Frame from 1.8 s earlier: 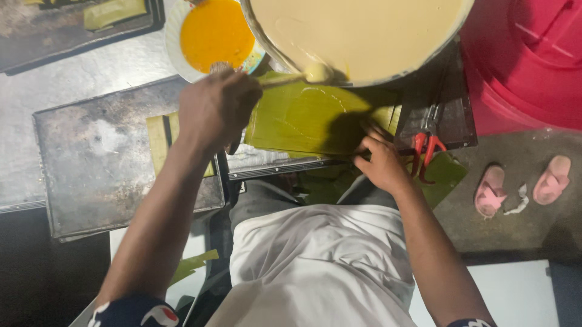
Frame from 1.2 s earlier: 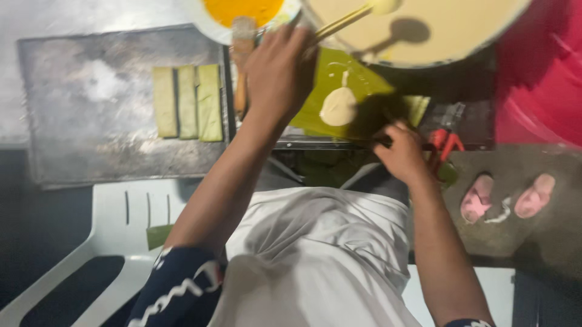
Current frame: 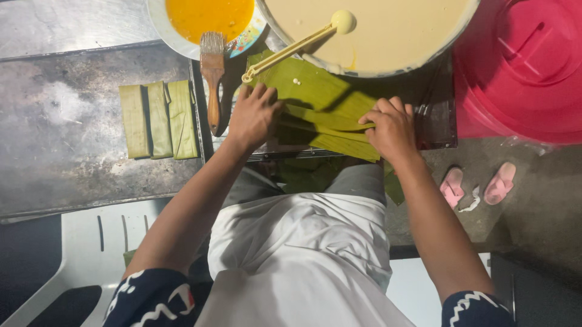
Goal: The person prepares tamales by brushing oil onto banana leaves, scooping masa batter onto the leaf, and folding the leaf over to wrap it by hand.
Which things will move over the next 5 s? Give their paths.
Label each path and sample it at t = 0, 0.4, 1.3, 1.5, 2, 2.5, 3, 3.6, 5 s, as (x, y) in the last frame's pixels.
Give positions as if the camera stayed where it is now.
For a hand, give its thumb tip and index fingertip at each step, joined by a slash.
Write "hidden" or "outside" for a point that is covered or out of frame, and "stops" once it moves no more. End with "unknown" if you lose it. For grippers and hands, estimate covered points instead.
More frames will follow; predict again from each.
wooden-handled pastry brush: (213, 73) (213, 73) (213, 73) (213, 73) (213, 73) (213, 73) (213, 73) (207, 71) (201, 62)
banana leaf wrapper: (323, 123) (307, 127) (315, 127) (317, 127) (320, 137) (226, 172) (149, 190) (156, 176) (156, 176)
left hand: (276, 117)/(280, 106) (353, 165)/(347, 118) (288, 105)/(285, 102) (287, 106)/(282, 91) (300, 140)/(303, 117) (200, 170)/(186, 146) (125, 183)/(110, 176) (221, 103)/(203, 80) (211, 98)/(206, 82)
right hand: (366, 131)/(362, 123) (360, 138)/(368, 119) (347, 145)/(344, 126) (348, 145)/(345, 127) (349, 144)/(345, 129) (261, 163)/(255, 154) (207, 175)/(205, 163) (348, 155)/(352, 150) (345, 148)/(351, 144)

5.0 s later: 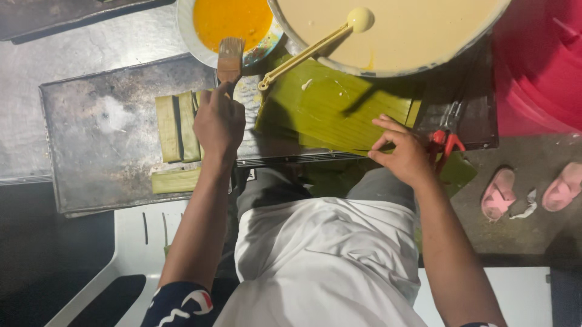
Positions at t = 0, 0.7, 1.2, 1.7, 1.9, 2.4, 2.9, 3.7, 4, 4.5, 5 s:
yellow plastic scoop: (322, 44) outside (321, 118) (335, 35) (329, 51) stops
wooden-handled pastry brush: (228, 73) (243, 83) stops
banana leaf wrapper: (340, 109) (340, 109) (340, 109) (340, 115) (340, 120) (339, 122) (343, 112) (346, 128) (329, 125) (330, 121) (342, 124)
left hand: (237, 107)/(232, 92) (256, 30)/(256, 24) (294, 133)/(290, 131) (311, 58)/(308, 46) (311, 145)/(309, 124) (294, 110)/(297, 96) (302, 108)/(301, 85) (296, 127)/(301, 119) (353, 155)/(352, 122) (376, 167)/(351, 116) (311, 109)/(306, 104)
right hand: (371, 155)/(378, 152) (375, 154)/(382, 151) (373, 152)/(380, 148) (381, 153)/(379, 146) (384, 163)/(385, 159) (400, 133)/(400, 123) (401, 127)/(394, 104) (397, 137)/(393, 131) (386, 145)/(391, 130) (376, 145)/(375, 133) (375, 148)/(374, 135)

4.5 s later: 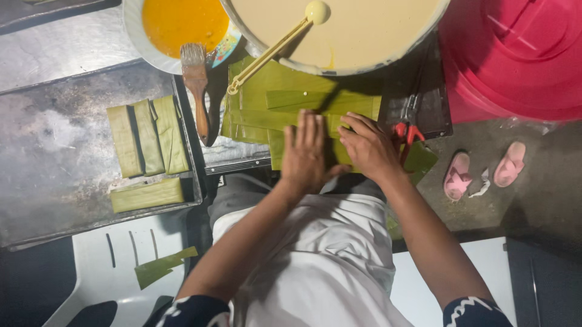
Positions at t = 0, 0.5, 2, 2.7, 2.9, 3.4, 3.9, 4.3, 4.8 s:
wooden-handled pastry brush: (196, 84) (196, 84) (196, 84) (196, 84) (196, 84) (196, 84) (203, 81) (206, 77) (308, 138)
banana leaf wrapper: (296, 122) (308, 124) (111, 159) (113, 148) stops
squarish banana leaf piece: (326, 132) (326, 132) (326, 132) (326, 132) (326, 132) (321, 129) (309, 180) hidden hidden
left hand: (345, 163)/(316, 115) (276, 111)/(271, 106) (131, 183)/(117, 174) (236, 159)/(224, 135) (271, 156)/(261, 130) (260, 151)/(264, 125) (216, 112)/(200, 90) (215, 101)/(204, 84) (303, 166)/(300, 141)
right hand: (343, 141)/(340, 130) (342, 145)/(340, 132) (121, 130)/(114, 122) (344, 189)/(344, 155) (360, 175)/(364, 162) (346, 166)/(348, 160) (327, 196)/(335, 189) (347, 162)/(348, 143) (348, 154)/(353, 150)

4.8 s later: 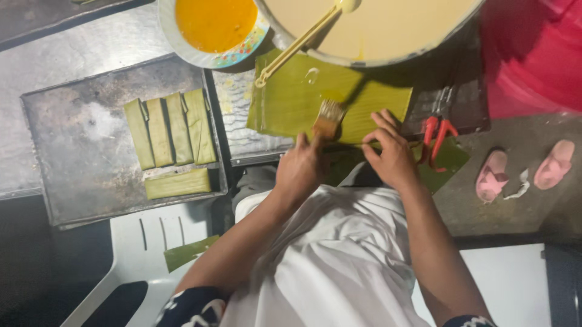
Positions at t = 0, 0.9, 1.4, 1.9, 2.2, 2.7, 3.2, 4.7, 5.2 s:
yellow plastic scoop: (309, 35) (309, 35) (311, 16) (309, 89) (308, 119) (315, 40) stops
wooden-handled pastry brush: (324, 130) (227, 74) stops
banana leaf wrapper: (329, 102) (329, 102) (329, 102) (329, 102) (329, 102) (337, 104) (335, 114) (329, 126) (313, 131)
left hand: (317, 157)/(315, 133) (232, 96)/(230, 86) (271, 40)/(281, 23) (268, 106)/(266, 104) (284, 134)/(279, 130) (302, 131)/(298, 109) (281, 107)/(283, 97) (385, 172)/(379, 115) (370, 167)/(350, 119)
right hand: (364, 147)/(370, 144) (363, 146)/(372, 145) (365, 144)/(374, 143) (364, 145)/(373, 143) (366, 147)/(373, 143) (374, 154)/(377, 150) (386, 122)/(391, 110) (387, 139)/(403, 122) (369, 143)/(367, 127)

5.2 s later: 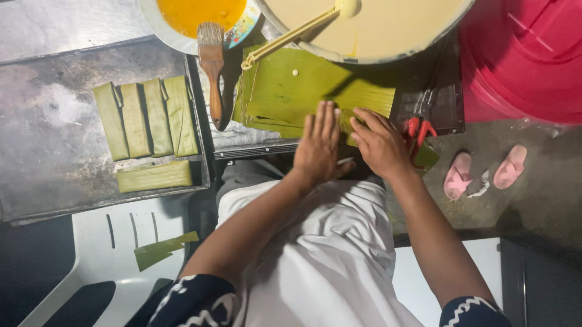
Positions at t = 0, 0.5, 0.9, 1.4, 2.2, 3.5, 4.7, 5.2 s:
wooden-handled pastry brush: (212, 65) (212, 65) (212, 65) (212, 65) (212, 65) (212, 65) (288, 97) (193, 74)
banana leaf wrapper: (300, 122) (317, 119) (321, 119) (332, 120) (87, 129) (75, 130) stops
left hand: (353, 160)/(335, 112) (284, 102)/(279, 98) (300, 98)/(294, 93) (333, 159)/(320, 111) (126, 129)/(112, 117) (138, 100)/(119, 86) (290, 125)/(289, 106) (206, 114)/(197, 97)
right hand: (353, 135)/(352, 120) (351, 137)/(349, 121) (351, 138)/(348, 121) (351, 137)/(346, 120) (313, 130)/(310, 119) (329, 149)/(333, 123) (340, 142)/(345, 139) (339, 143)/(345, 140)

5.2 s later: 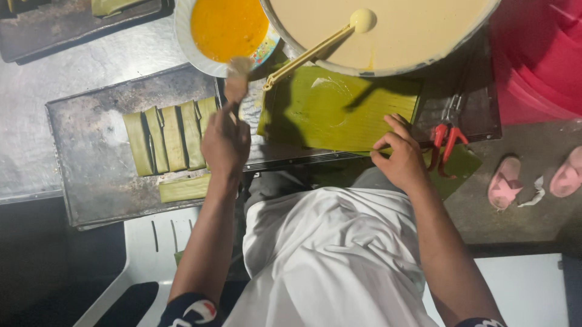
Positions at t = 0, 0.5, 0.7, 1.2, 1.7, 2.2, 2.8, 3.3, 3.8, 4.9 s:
yellow plastic scoop: (322, 47) (330, 40) (334, 34) (306, 63) (318, 90) (309, 48) stops
banana leaf wrapper: (341, 111) (341, 111) (341, 111) (341, 111) (341, 111) (341, 129) (346, 115) (349, 128) (321, 127) (353, 130)
left hand: (245, 127)/(238, 112) (283, 71)/(281, 49) (295, 55)/(311, 39) (268, 81)/(267, 77) (288, 120)/(284, 114) (298, 169)/(297, 151) (296, 113)/(299, 89) (335, 148)/(335, 125) (371, 174)/(348, 121) (337, 136)/(334, 123)
right hand: (374, 152)/(381, 149) (375, 151)/(381, 148) (376, 151)/(383, 147) (376, 151)/(384, 149) (376, 154)/(380, 146) (381, 172)/(386, 168) (390, 132)/(390, 108) (385, 146)/(389, 126) (374, 150)/(370, 138) (373, 149)/(368, 140)

